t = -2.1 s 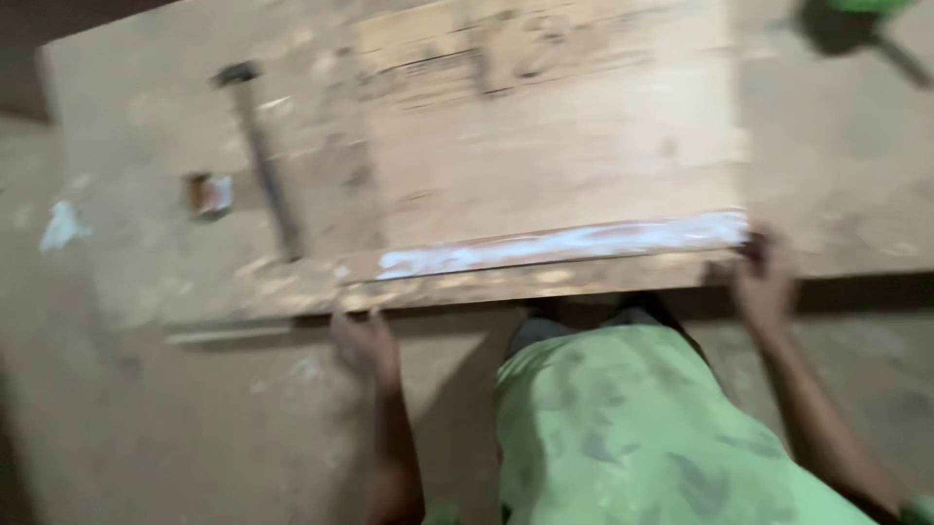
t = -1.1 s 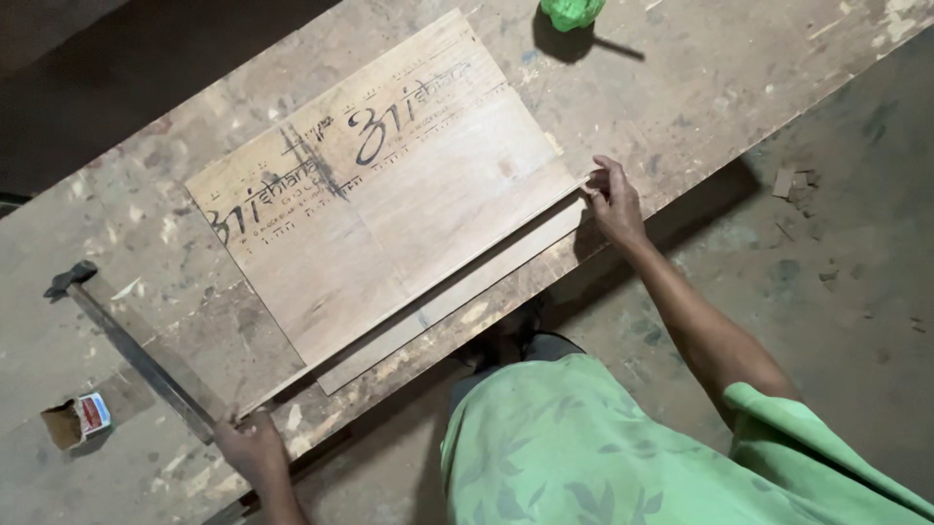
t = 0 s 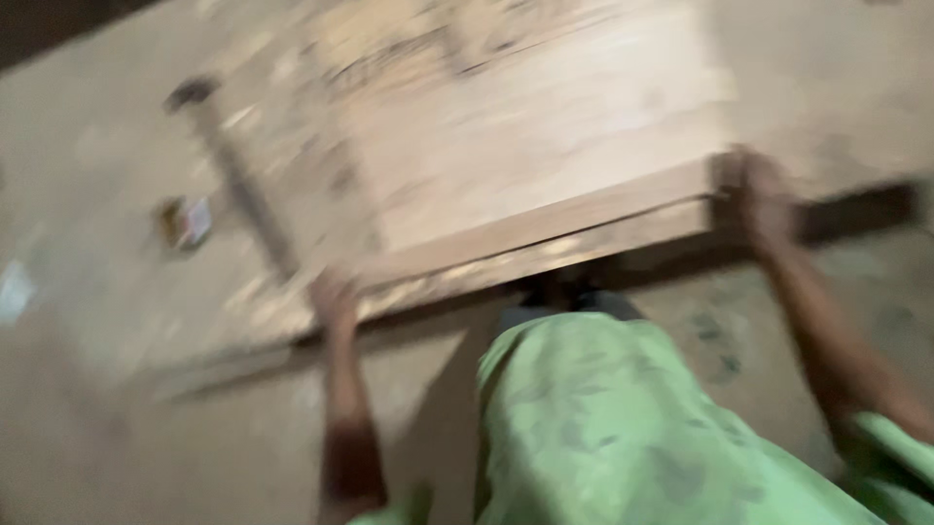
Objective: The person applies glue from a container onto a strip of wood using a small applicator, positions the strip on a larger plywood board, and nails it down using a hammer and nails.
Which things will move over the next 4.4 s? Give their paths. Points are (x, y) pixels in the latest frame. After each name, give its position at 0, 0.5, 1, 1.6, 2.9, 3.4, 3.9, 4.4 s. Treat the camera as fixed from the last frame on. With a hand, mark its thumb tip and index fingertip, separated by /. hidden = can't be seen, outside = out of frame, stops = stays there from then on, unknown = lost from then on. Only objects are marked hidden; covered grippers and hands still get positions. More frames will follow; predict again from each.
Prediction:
long thin wood strip: (528, 229) (539, 212) (538, 209) (527, 216) (560, 235) stops
wooden-handled hammer: (236, 179) (236, 179) (236, 179) (236, 179) (578, 251) (742, 307) (781, 296) (803, 261)
small cardboard box of nails: (184, 223) (184, 223) (184, 223) (184, 223) (254, 165) (635, 116) (638, 122) (645, 126)
left hand: (354, 275)/(323, 260) (394, 280)/(374, 243) (387, 267)/(379, 233) (388, 272)/(373, 234) (279, 172)/(244, 155) (619, 142)/(619, 104) (640, 120)/(636, 110) (648, 125)/(642, 126)
right hand: (727, 185)/(733, 164) (729, 174)/(729, 154) (733, 177)/(732, 163) (723, 183)/(727, 162) (569, 275)/(594, 265) (722, 312)/(737, 314) (765, 295)/(779, 306) (782, 267)/(801, 256)

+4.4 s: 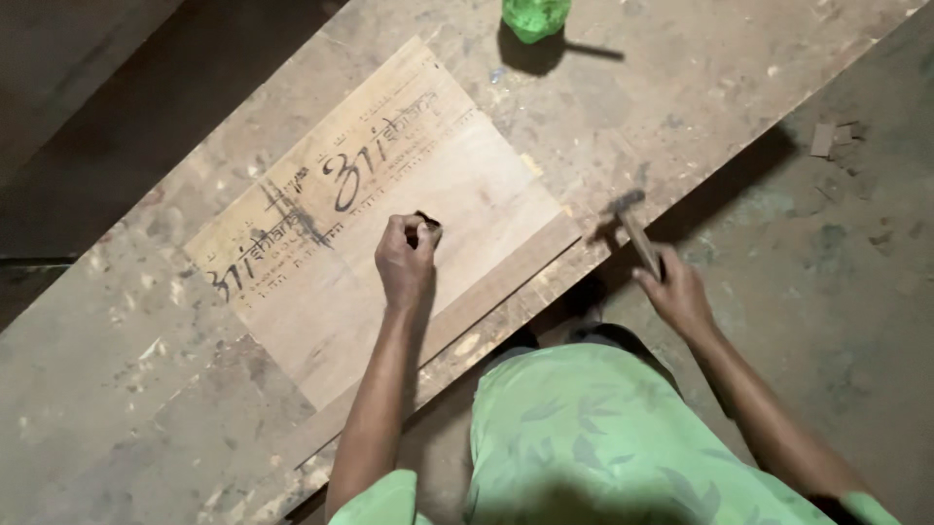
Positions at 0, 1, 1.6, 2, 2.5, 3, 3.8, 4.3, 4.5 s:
wooden-handled hammer: (652, 260) (725, 257) (729, 260) (692, 264) (725, 254) (727, 244) (663, 257) (707, 249) (687, 255)
left hand: (427, 227)/(424, 228) (566, 235)/(562, 229) (560, 233)/(556, 227) (555, 235)/(550, 225) (568, 245)/(549, 220) (567, 248)/(556, 223) stops
right hand: (636, 273)/(651, 254) (715, 291)/(711, 269) (714, 284)/(715, 244) (683, 284)/(665, 248) (709, 274)/(705, 238) (714, 264)/(707, 230) (650, 275)/(643, 239) (690, 270)/(686, 228) (683, 278)/(664, 242)

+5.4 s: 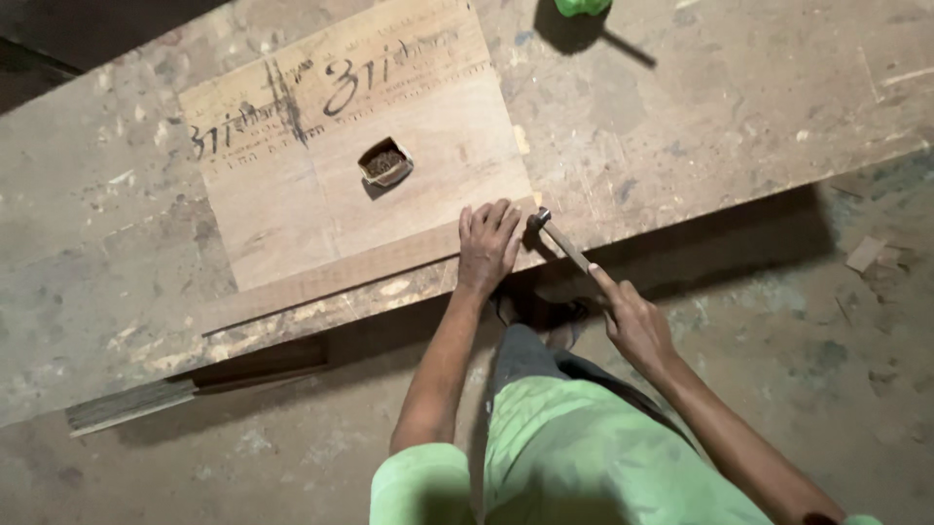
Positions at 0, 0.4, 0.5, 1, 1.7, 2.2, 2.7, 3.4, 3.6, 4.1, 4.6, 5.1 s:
wooden-handled hammer: (598, 276) (603, 276) (604, 267) (623, 276) (617, 290) (641, 271) (642, 277) (640, 297) (619, 284) (590, 287) (591, 285) (308, 288)
left hand: (515, 239)/(516, 210) (515, 240)/(517, 211) (518, 239)/(518, 209) (520, 237)/(517, 208) (535, 240)/(519, 198) (531, 238)/(517, 197) (533, 242)/(519, 199) (532, 243)/(519, 196) (533, 246)/(517, 202) (533, 246)/(520, 203) (536, 243)/(522, 201) (421, 283)/(403, 249)
right hand: (611, 308)/(605, 269) (619, 308)/(607, 266) (614, 301)/(611, 263) (624, 298)/(631, 268) (614, 302)/(620, 270) (624, 292)/(639, 255) (642, 299)/(654, 267) (628, 303)/(644, 270) (614, 291)/(622, 260) (588, 292)/(595, 257) (571, 299)/(595, 254) (322, 299)/(290, 270)

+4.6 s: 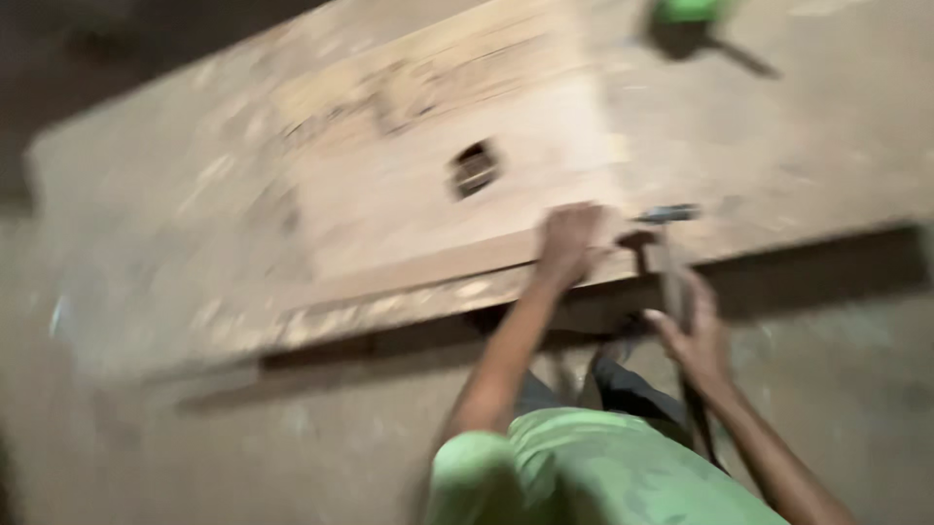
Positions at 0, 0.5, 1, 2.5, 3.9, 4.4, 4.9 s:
wooden-handled hammer: (676, 299) (394, 274) (257, 248) (849, 218) (514, 358) (446, 365) (402, 333)
left hand: (613, 250)/(603, 206) (489, 277)/(475, 242) (489, 267)/(474, 232) (530, 146)/(530, 140) (348, 292)/(343, 287) (359, 285)/(357, 282) (359, 287)/(355, 279)
right hand: (653, 312)/(683, 268) (407, 287)/(379, 256) (247, 284)/(226, 303) (827, 284)/(884, 248) (505, 393)/(525, 394) (438, 397)/(454, 379) (412, 353)/(393, 322)

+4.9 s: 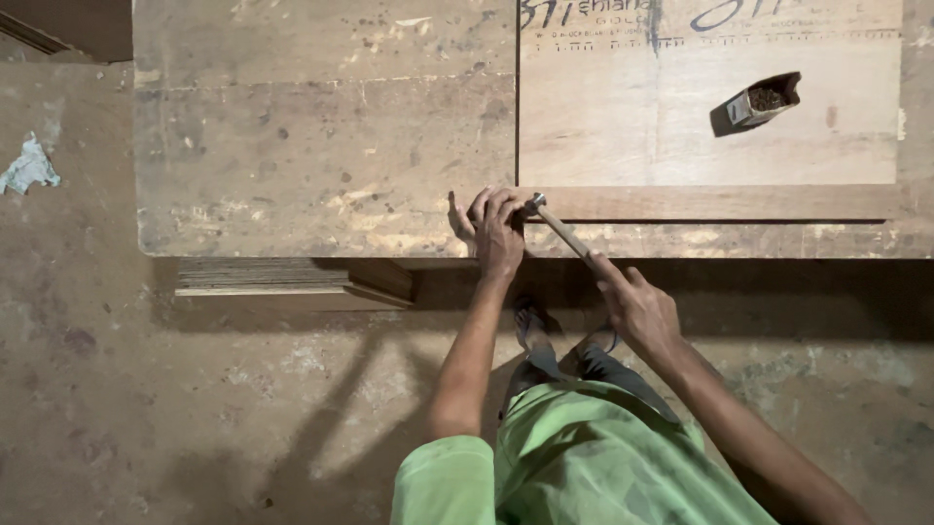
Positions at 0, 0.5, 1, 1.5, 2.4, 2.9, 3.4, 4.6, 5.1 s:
wooden-handled hammer: (601, 265) (632, 277) (618, 278) (595, 270) (600, 267) (612, 253) (657, 278) (803, 344) outside
left hand: (519, 216)/(519, 206) (521, 225)/(516, 191) (518, 224)/(522, 193) (516, 225)/(525, 195) (518, 224)/(523, 192) (514, 220)/(520, 185) (517, 214)/(512, 179) (524, 245)/(519, 211) (519, 229)/(525, 203)
right hand: (603, 289)/(597, 252) (632, 313)/(639, 274) (622, 310)/(627, 270) (603, 295)/(598, 257) (611, 295)/(606, 257) (618, 295)/(617, 257) (647, 290)/(628, 257) (808, 364)/(814, 340) outside

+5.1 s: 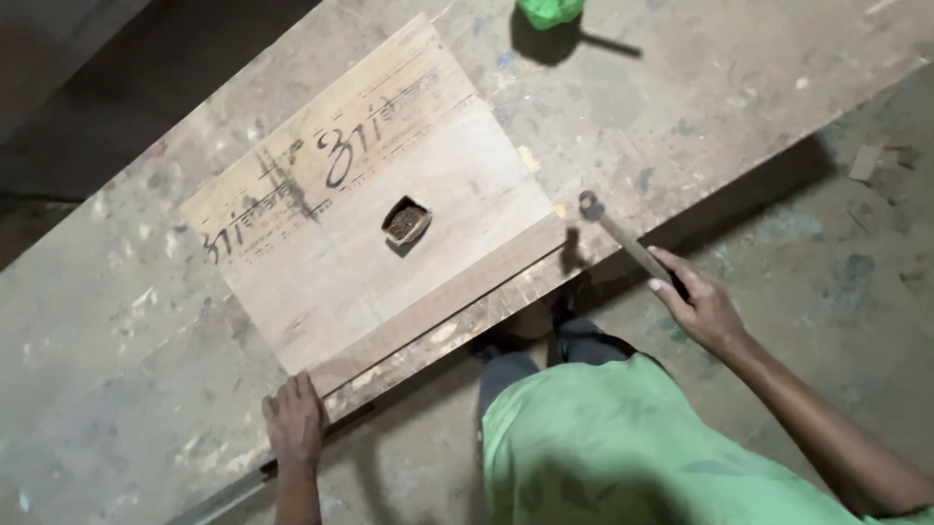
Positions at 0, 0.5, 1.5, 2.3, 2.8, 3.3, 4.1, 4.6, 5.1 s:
wooden-handled hammer: (657, 268) (462, 346) (355, 382) (310, 353) (265, 356) (325, 405) (582, 212) (623, 181) (619, 179)
left hand: (312, 399)/(304, 375) (269, 387)/(265, 365) (265, 338)/(262, 313) (276, 395)/(257, 373) (277, 396)/(256, 375) (271, 408)/(232, 382) (357, 229)/(356, 210) (357, 223)/(358, 221) (376, 203)/(365, 199)
right hand: (655, 286)/(657, 253) (475, 360)/(460, 327) (378, 409)/(325, 401) (317, 362)/(302, 336) (287, 375)/(261, 349) (343, 412)/(308, 402) (598, 241)/(593, 209) (534, 249)/(513, 223) (614, 209)/(622, 165)

